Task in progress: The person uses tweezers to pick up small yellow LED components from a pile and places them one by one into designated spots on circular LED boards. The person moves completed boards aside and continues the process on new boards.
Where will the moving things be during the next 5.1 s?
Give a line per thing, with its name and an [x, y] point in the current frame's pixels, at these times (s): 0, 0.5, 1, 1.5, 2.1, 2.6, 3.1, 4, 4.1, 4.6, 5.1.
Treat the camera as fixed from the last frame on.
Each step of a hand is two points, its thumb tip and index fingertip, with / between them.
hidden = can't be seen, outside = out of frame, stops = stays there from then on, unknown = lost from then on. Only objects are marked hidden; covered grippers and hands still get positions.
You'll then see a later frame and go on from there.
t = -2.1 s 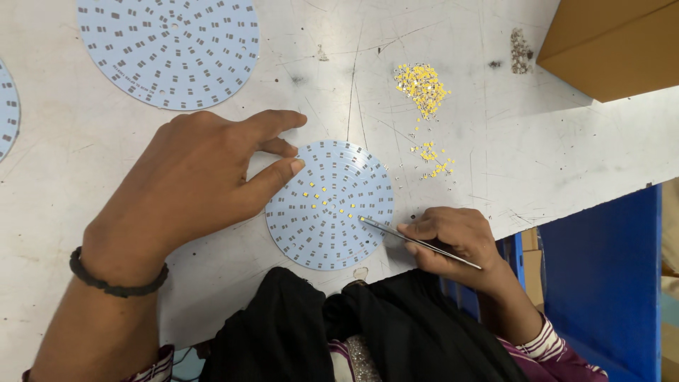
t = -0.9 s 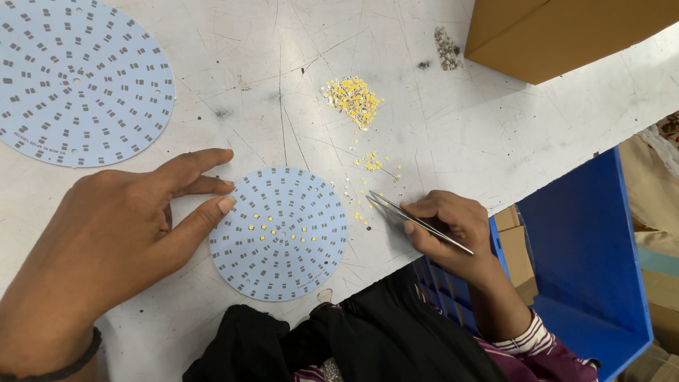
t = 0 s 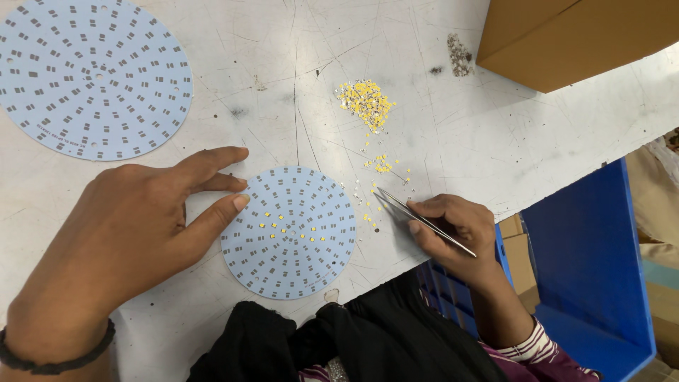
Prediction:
metal tweezers: [425, 223] [401, 257] [397, 252] [424, 226] [423, 226] [408, 255] [430, 237] [425, 230] [423, 232] [410, 253] [429, 245]
right hand: [409, 220]/[414, 209] [386, 257]/[389, 246] [384, 257]/[389, 244] [408, 227]/[414, 215] [408, 230]/[412, 217] [391, 257]/[394, 249] [412, 233]/[418, 224] [409, 228]/[415, 218] [406, 234]/[413, 222] [391, 254]/[397, 247] [407, 245]/[410, 237]

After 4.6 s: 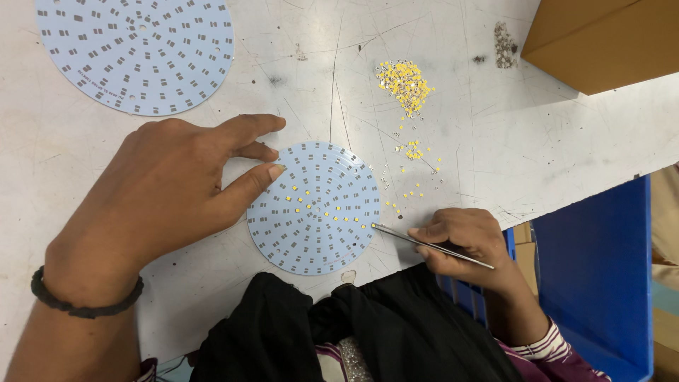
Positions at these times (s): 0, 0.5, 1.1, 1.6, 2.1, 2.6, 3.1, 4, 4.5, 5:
metal tweezers: [434, 246] [454, 240] [444, 229] [446, 242] [442, 227] [461, 221] [453, 226] [464, 203] [461, 204] [424, 226]
right hand: [414, 245]/[420, 239] [431, 237]/[435, 229] [427, 228]/[435, 219] [426, 240]/[428, 234] [428, 233]/[427, 223] [442, 224]/[443, 215] [434, 227]/[435, 222] [447, 201]/[449, 192] [445, 205]/[447, 194] [409, 234]/[407, 222]

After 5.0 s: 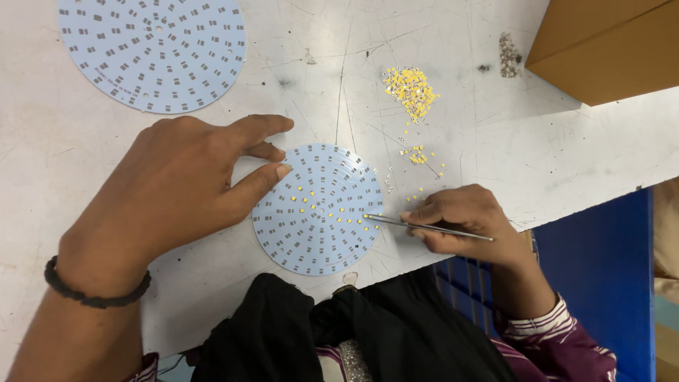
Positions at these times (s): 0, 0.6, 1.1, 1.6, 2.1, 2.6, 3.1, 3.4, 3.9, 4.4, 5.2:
metal tweezers: [430, 227] [444, 218] [462, 234] [461, 235] [419, 220] [472, 216] [492, 194] [489, 195] [493, 194] [492, 192] [438, 266]
left hand: [271, 170]/[278, 128] [267, 172]/[277, 130] [271, 168]/[274, 127] [271, 170]/[274, 130] [267, 172]/[278, 133] [274, 174]/[274, 133] [262, 181]/[265, 139] [262, 183]/[265, 140] [269, 183]/[271, 137] [275, 179]/[274, 137] [285, 165]/[285, 132]
right hand: [415, 234]/[413, 223] [430, 226]/[428, 215] [444, 235]/[451, 227] [445, 237]/[448, 227] [404, 229]/[402, 218] [451, 212]/[452, 205] [476, 192]/[479, 180] [472, 193]/[475, 180] [480, 190]/[480, 178] [480, 189]/[476, 178] [422, 260]/[430, 253]

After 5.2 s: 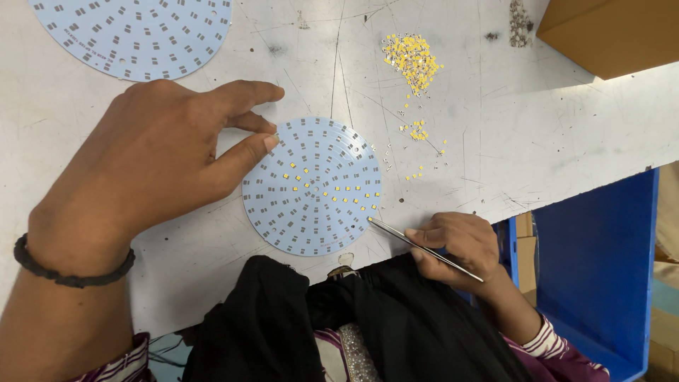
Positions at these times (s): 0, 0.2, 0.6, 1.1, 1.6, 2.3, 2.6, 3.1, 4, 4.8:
metal tweezers: [426, 250] [425, 250] [448, 246] [453, 215] [449, 219] [322, 211] [322, 210] [455, 182] [437, 177] [413, 241]
left hand: [264, 138]/[265, 101] [263, 139]/[266, 99] [254, 137]/[259, 94] [254, 139]/[253, 92] [252, 138]/[262, 90] [247, 143]/[256, 104] [244, 143]/[250, 101] [254, 141]/[254, 102] [254, 140]/[258, 99] [251, 140]/[264, 93]
right hand: [410, 245]/[419, 238] [410, 245]/[418, 238] [434, 243]/[441, 230] [437, 204]/[449, 200] [431, 214]/[445, 208] [305, 209]/[308, 194] [309, 209]/[314, 194] [438, 170]/[445, 165] [419, 174]/[429, 161] [397, 238]/[405, 228]

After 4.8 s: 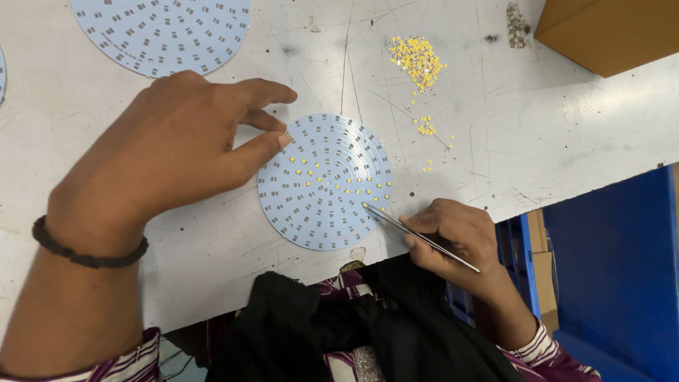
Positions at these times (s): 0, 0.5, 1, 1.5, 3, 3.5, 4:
metal tweezers: [422, 238] [481, 207] [487, 202] [488, 201] [382, 228] [483, 191] [512, 187]
small round pale blue LED board: [325, 183] [325, 183] [325, 183] [325, 183] [338, 216] [354, 197] [354, 197]
left hand: [268, 140]/[280, 98] [268, 151]/[265, 110] [263, 151]/[264, 112] [263, 150]/[262, 110] [295, 175]/[319, 115] [303, 167]/[325, 107] [310, 172]/[317, 116]
right hand: [406, 235]/[414, 226] [466, 204]/[471, 194] [467, 198]/[476, 188] [470, 197]/[479, 187] [366, 237]/[363, 217] [467, 181]/[468, 174] [494, 182]/[499, 171]

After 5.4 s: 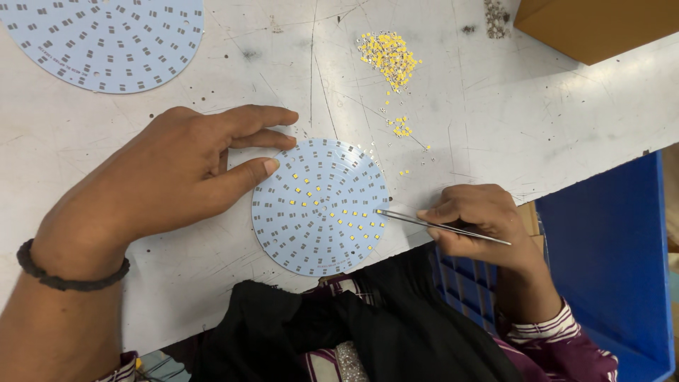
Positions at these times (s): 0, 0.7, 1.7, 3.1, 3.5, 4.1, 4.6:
metal tweezers: [445, 227] [469, 250] [469, 215] [407, 231] [357, 237] [340, 256] [495, 204]
small round pale blue LED board: [319, 207] [319, 207] [277, 184] [291, 199] [294, 210] stops
left hand: [266, 174]/[287, 122] [237, 158]/[234, 102] [215, 123]/[216, 70] [252, 137]/[268, 67] [252, 152]/[264, 89] [250, 156]/[264, 94] [257, 143]/[271, 90]
right hand: [427, 227]/[435, 221] [471, 249]/[460, 242] [452, 216]/[461, 204] [389, 229]/[393, 222] [338, 232]/[342, 224] [321, 248]/[329, 240] [483, 195]/[486, 187]

